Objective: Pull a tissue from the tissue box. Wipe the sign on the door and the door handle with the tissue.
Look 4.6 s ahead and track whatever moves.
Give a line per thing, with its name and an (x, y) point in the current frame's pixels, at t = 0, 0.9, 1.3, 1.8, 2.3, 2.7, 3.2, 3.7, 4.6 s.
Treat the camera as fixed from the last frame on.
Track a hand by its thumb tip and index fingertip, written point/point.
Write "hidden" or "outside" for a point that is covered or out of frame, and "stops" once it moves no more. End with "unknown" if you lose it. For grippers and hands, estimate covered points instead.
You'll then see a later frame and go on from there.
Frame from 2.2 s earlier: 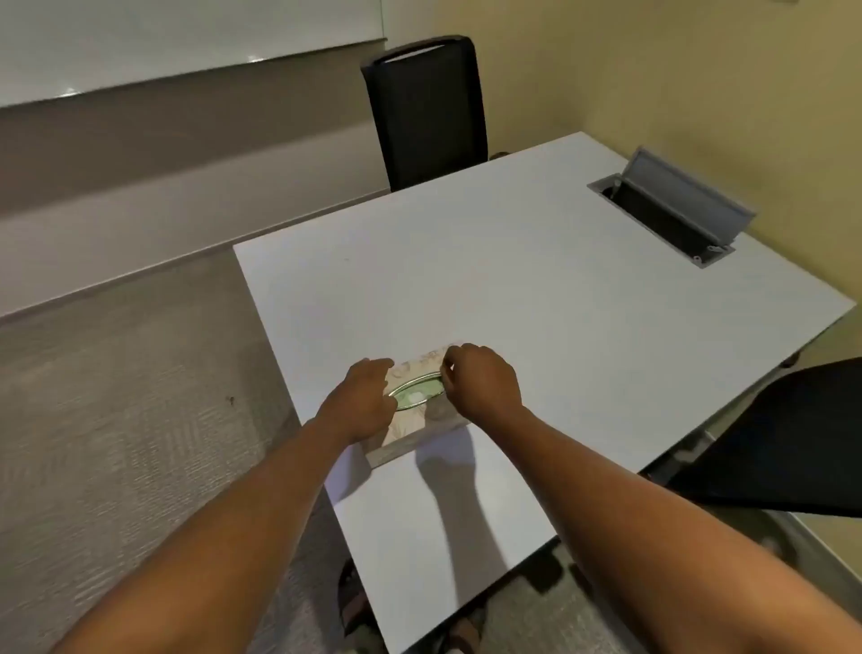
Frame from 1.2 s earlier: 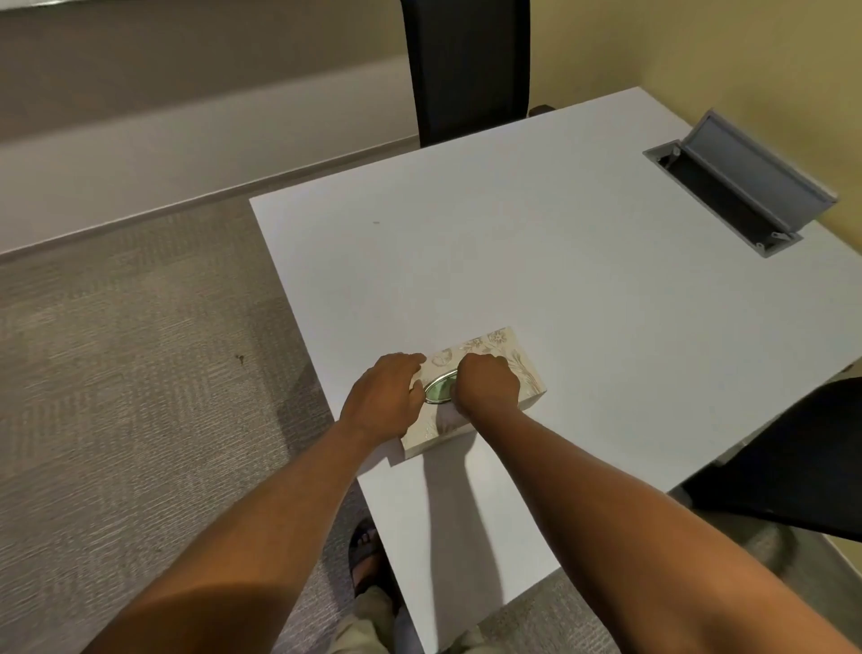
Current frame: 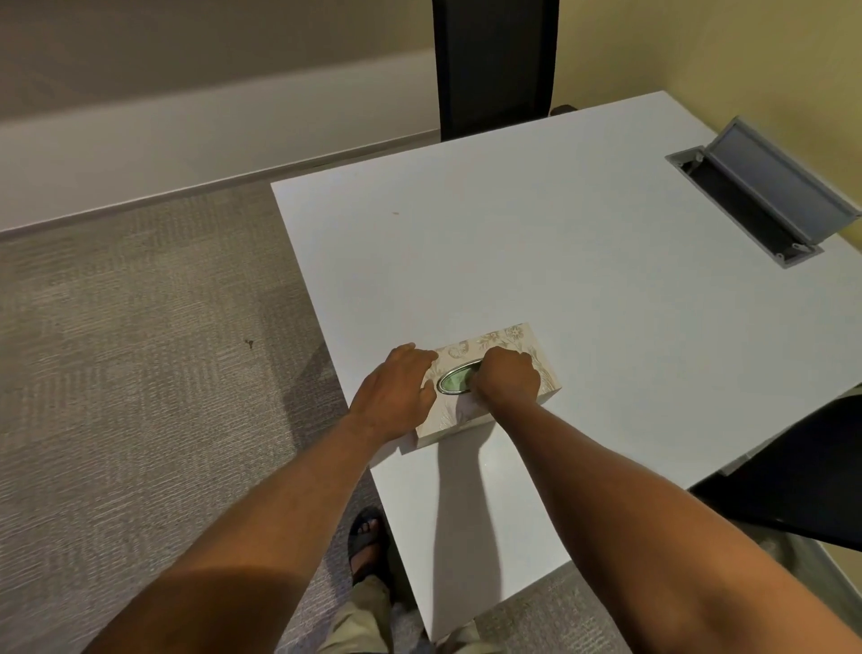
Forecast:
white tissue: hidden hidden hidden (478, 376) (496, 370) (533, 382) (608, 408) outside hidden
left hand: (427, 382)/(430, 352) (460, 426)/(435, 341) (461, 427)/(434, 342) (461, 429)/(437, 337) (462, 429)/(438, 337) (497, 417)/(455, 324) (595, 434)/(580, 435) (784, 653)/(752, 631) unknown
right hand: (481, 372)/(487, 368) (475, 375)/(478, 366) (487, 372)/(488, 376) (494, 365)/(503, 375) (513, 344)/(519, 357) (554, 345)/(556, 357) (651, 394)/(642, 402) outside unknown

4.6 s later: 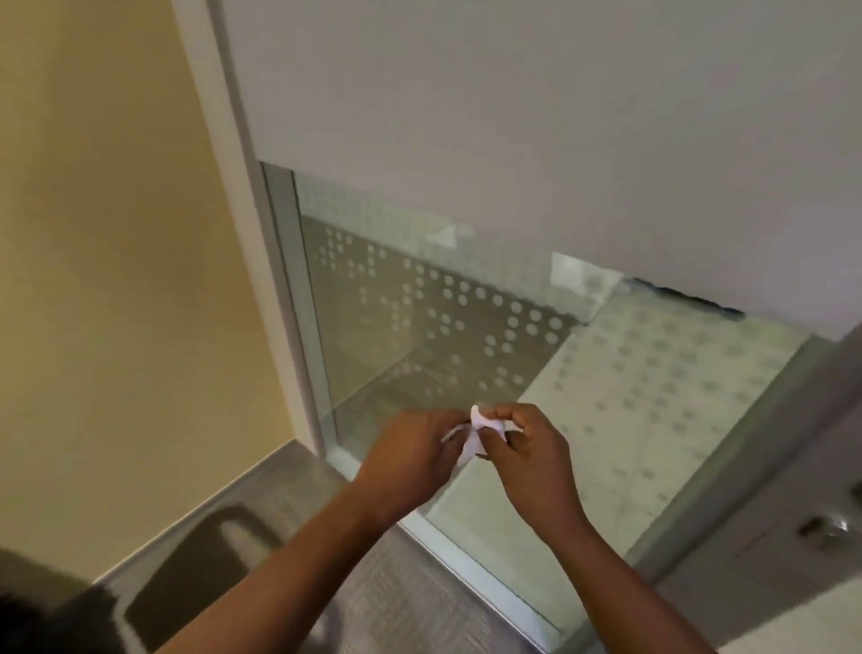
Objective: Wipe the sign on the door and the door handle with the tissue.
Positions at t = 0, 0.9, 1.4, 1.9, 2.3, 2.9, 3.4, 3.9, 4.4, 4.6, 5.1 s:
white tissue: (480, 430) outside outside outside outside outside outside outside outside outside outside
left hand: (470, 426)/(481, 428) outside outside outside outside stops
right hand: (485, 428)/(484, 416) outside outside outside outside outside outside outside outside outside outside

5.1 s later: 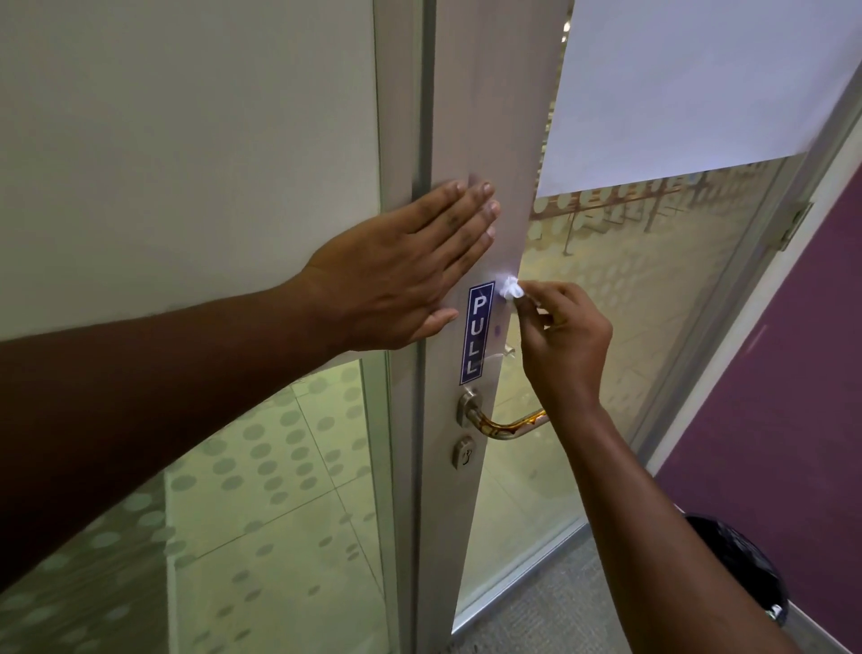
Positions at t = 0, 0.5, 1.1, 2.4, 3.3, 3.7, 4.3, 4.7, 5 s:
white tissue: (510, 287) (513, 290) (509, 277) (502, 308) (492, 341) (501, 322) (495, 331) (498, 305) (496, 345)
right hand: (517, 299)/(520, 281) (518, 299)/(520, 284) (515, 286)/(519, 272) (509, 320)/(509, 305) (489, 359)/(492, 342) (502, 339)/(507, 321) (497, 335)/(501, 325) (501, 314)/(505, 297) (505, 343)/(504, 330)

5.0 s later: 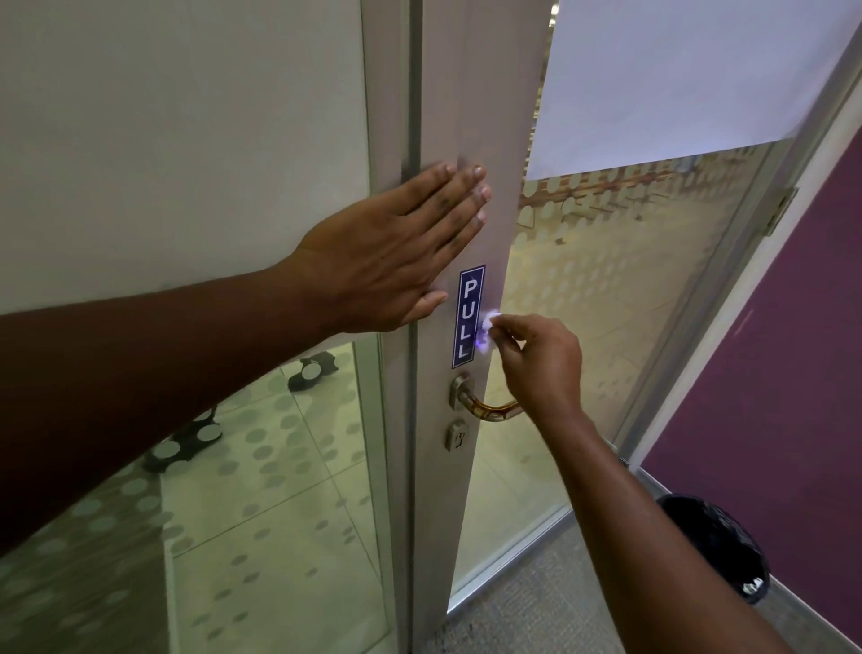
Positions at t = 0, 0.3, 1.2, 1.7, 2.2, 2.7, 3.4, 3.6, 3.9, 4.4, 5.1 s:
white tissue: (488, 329) (552, 360) (548, 392) (533, 394) (535, 390) (513, 406) (478, 390) (479, 388) (477, 411) (488, 419) (476, 415)
right hand: (496, 326)/(496, 314) (560, 347)/(548, 347) (545, 390)/(537, 383) (536, 393)/(527, 380) (546, 393)/(527, 389) (523, 415)/(505, 400) (480, 385)/(488, 387) (493, 383)/(474, 369) (476, 405)/(458, 398) (501, 413)/(479, 420) (488, 415)/(464, 399)

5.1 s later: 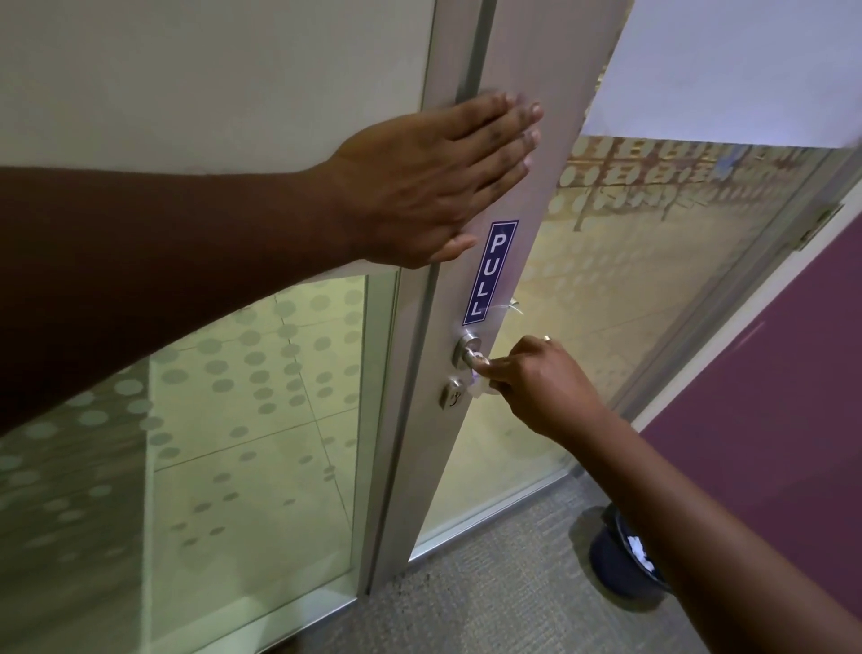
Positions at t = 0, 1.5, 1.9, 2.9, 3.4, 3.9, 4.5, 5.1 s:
white tissue: (478, 373) (515, 392) (492, 380) (499, 383) (532, 376) (541, 363) (555, 353) (542, 364)
right hand: (491, 376)/(469, 356) (502, 401)/(503, 391) (483, 388)/(489, 363) (489, 394)/(497, 364) (527, 381)/(524, 364) (536, 371)/(529, 352) (557, 346)/(553, 343) (535, 367)/(531, 369)

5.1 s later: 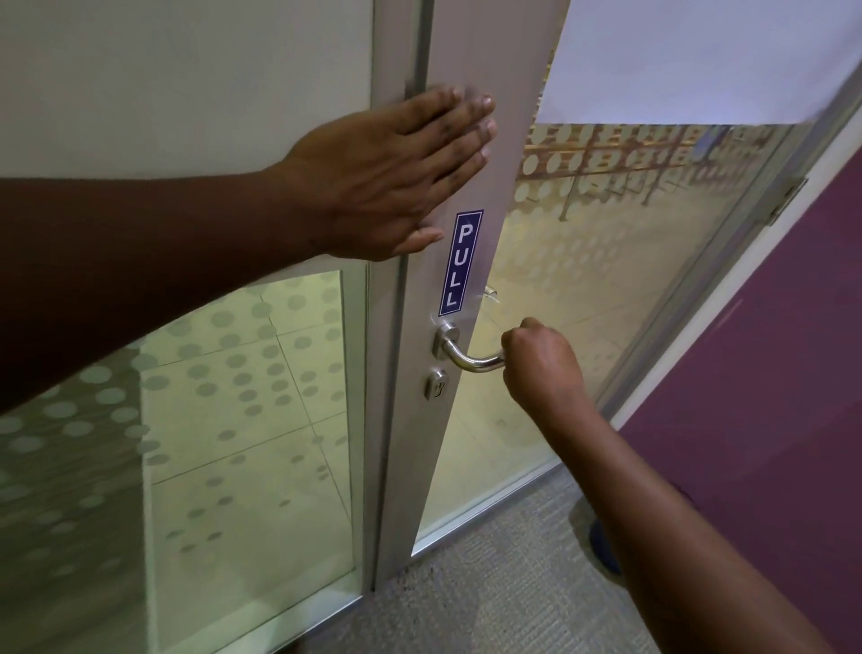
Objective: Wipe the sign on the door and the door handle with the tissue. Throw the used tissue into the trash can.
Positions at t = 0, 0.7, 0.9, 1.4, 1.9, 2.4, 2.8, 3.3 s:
white tissue: (519, 350) (503, 364) (527, 361) (546, 351) (560, 365) (599, 430) (650, 439) (734, 432)
left hand: (456, 228)/(491, 130) (455, 229)/(497, 132) (460, 225)/(500, 131) (486, 231)/(503, 125) (535, 371)/(532, 284) (546, 485)/(530, 404) (602, 508)/(587, 437) (643, 452)/(631, 423)
right hand: (511, 353)/(509, 355) (508, 359)/(508, 369) (529, 356)/(532, 361) (552, 349)/(549, 346) (570, 360)/(563, 356) (609, 426)/(596, 419) (673, 447)/(648, 425) (747, 435)/(735, 422)

